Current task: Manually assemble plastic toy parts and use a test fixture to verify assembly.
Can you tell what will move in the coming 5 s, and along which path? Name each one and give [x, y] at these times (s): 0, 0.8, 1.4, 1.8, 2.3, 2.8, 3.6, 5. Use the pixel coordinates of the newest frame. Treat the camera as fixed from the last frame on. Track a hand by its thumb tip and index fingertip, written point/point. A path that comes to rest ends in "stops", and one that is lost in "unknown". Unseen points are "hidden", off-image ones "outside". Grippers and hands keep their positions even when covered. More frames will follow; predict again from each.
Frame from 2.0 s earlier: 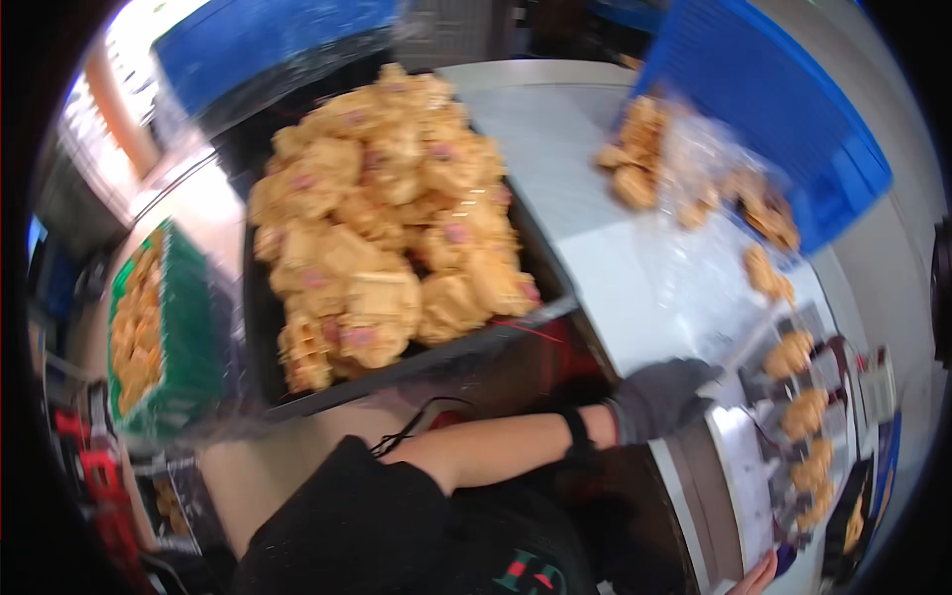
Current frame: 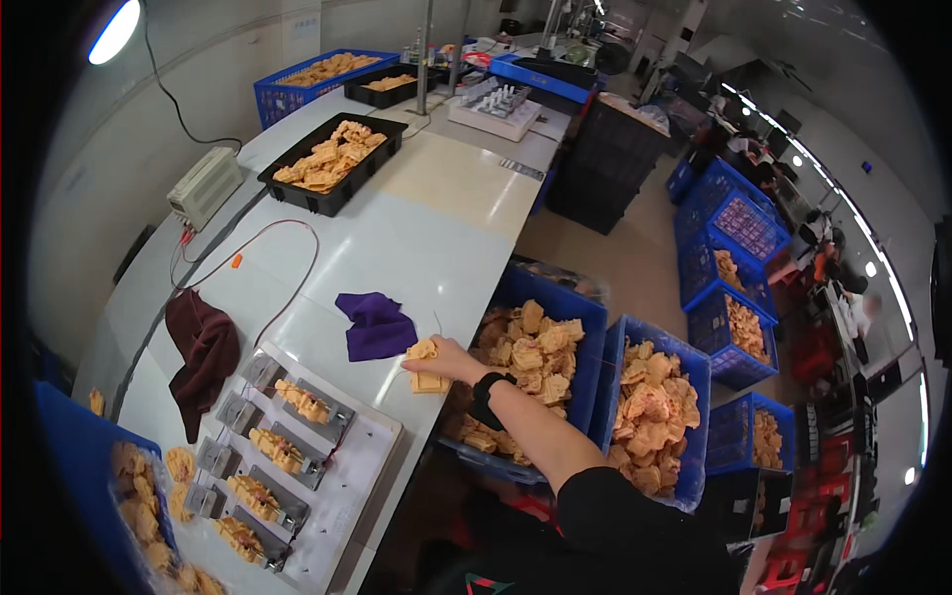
tan plastic toy parts: [427, 367] [542, 485] [721, 490] [728, 497] [773, 462] hidden hidden hidden
left hand: outside [275, 532]/[260, 510] [523, 390]/[514, 380] [570, 396]/[558, 381] [451, 564]/[436, 556] [520, 590]/[510, 585] [508, 580]/[495, 576] outside/[479, 593]
right hand: [405, 366]/[426, 352] [557, 466]/[529, 469] [738, 484]/[721, 474] [745, 494]/[732, 487] [786, 453]/[775, 456] [751, 461]/[746, 467] [732, 492]/[724, 495] [692, 500]/[686, 494]

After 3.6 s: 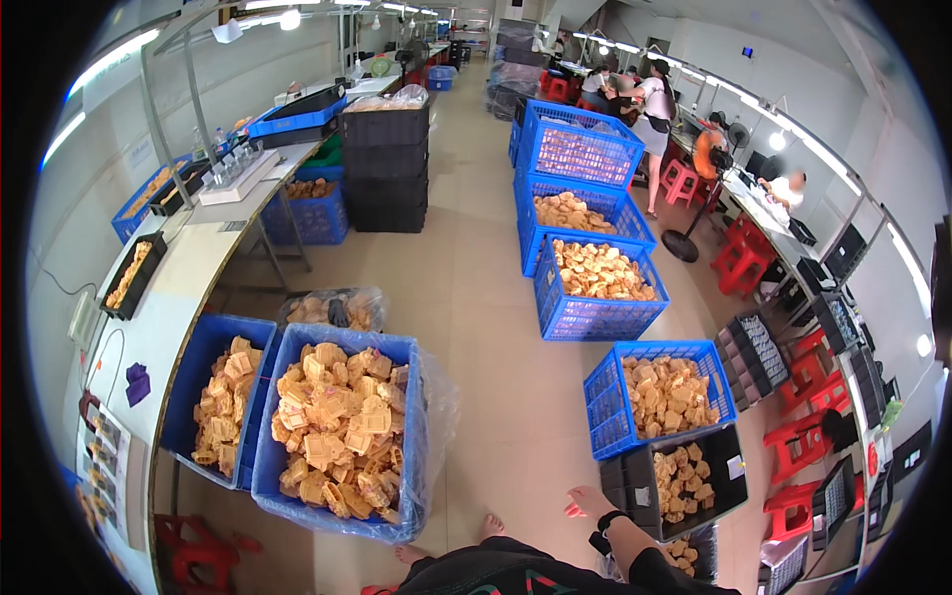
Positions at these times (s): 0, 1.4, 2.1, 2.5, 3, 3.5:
left hand: outside/[315, 593] outside outside outside outside outside
right hand: [572, 493]/[566, 496] [465, 518]/[464, 509] [447, 512]/[433, 495] [464, 504]/[451, 490] [476, 471]/[463, 463] [499, 504]/[492, 505]

